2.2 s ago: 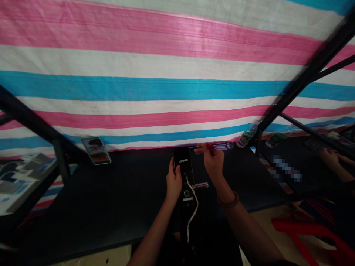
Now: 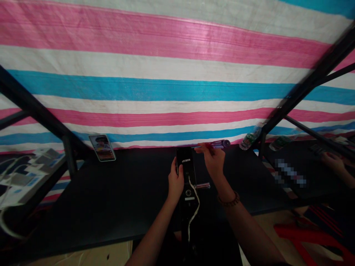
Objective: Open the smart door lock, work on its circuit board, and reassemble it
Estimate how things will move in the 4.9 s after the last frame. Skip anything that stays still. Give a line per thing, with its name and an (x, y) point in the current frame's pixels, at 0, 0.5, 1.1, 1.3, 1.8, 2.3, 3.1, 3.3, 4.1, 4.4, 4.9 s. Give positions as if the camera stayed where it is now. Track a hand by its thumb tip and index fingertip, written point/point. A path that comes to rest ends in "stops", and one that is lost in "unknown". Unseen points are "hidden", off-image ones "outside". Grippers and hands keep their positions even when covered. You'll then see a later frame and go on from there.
screwdriver with red and purple handle: (211, 146) (208, 145) (208, 146) (207, 146) (210, 145) (207, 143) (206, 140) (204, 141) (209, 141) (208, 140) (204, 145)

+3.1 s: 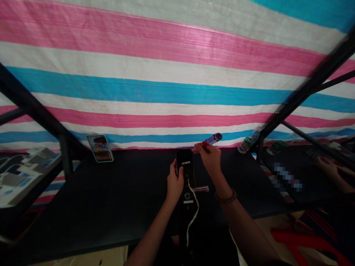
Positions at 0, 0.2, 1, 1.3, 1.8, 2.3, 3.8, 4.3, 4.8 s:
screwdriver with red and purple handle: (206, 143) (205, 144) (209, 144) (208, 143) (204, 148) (212, 145) (222, 179) stops
right hand: (196, 145)/(196, 146) (197, 147)/(195, 145) (198, 146)/(198, 144) (198, 144)/(197, 146) (195, 147)/(194, 149) (200, 144)/(201, 148) (219, 171)/(219, 179) stops

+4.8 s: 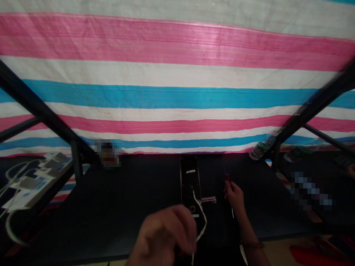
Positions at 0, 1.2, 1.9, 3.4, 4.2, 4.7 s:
screwdriver with red and purple handle: (229, 188) (233, 188) (229, 196) (208, 237) (210, 217) (207, 213)
right hand: (225, 181)/(226, 189) (231, 183)/(230, 192) (231, 195)/(228, 194) (201, 235)/(195, 225) (202, 213)/(196, 207) (197, 208)/(193, 204)

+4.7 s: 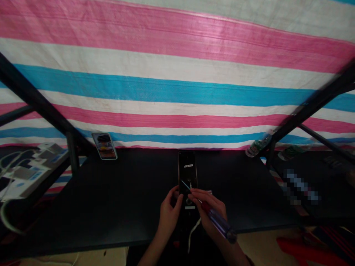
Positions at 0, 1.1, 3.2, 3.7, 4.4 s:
screwdriver with red and purple handle: (203, 205) (187, 192) (185, 169) (195, 167) (218, 164)
left hand: (183, 194)/(181, 187) (181, 180)/(181, 178) unknown
right hand: (194, 200)/(190, 197) (185, 188)/(176, 186) (176, 172)/(182, 173) (182, 171)/(184, 175) (211, 162)/(210, 166)

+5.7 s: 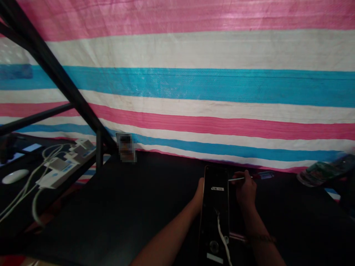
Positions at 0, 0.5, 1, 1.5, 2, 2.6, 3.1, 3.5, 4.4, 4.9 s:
screwdriver with red and purple handle: (251, 177) (249, 175) (242, 172) (243, 172) (241, 171) (243, 173) (241, 170) (242, 170) (240, 170) (243, 170)
right hand: (245, 169)/(237, 174) (243, 168)/(236, 172) (236, 166)/(232, 171) (237, 166)/(231, 172) (234, 166)/(229, 173) (234, 168)/(234, 178) (232, 167)/(233, 177) (231, 166)/(231, 177) (233, 164)/(230, 174) (237, 164)/(235, 174)

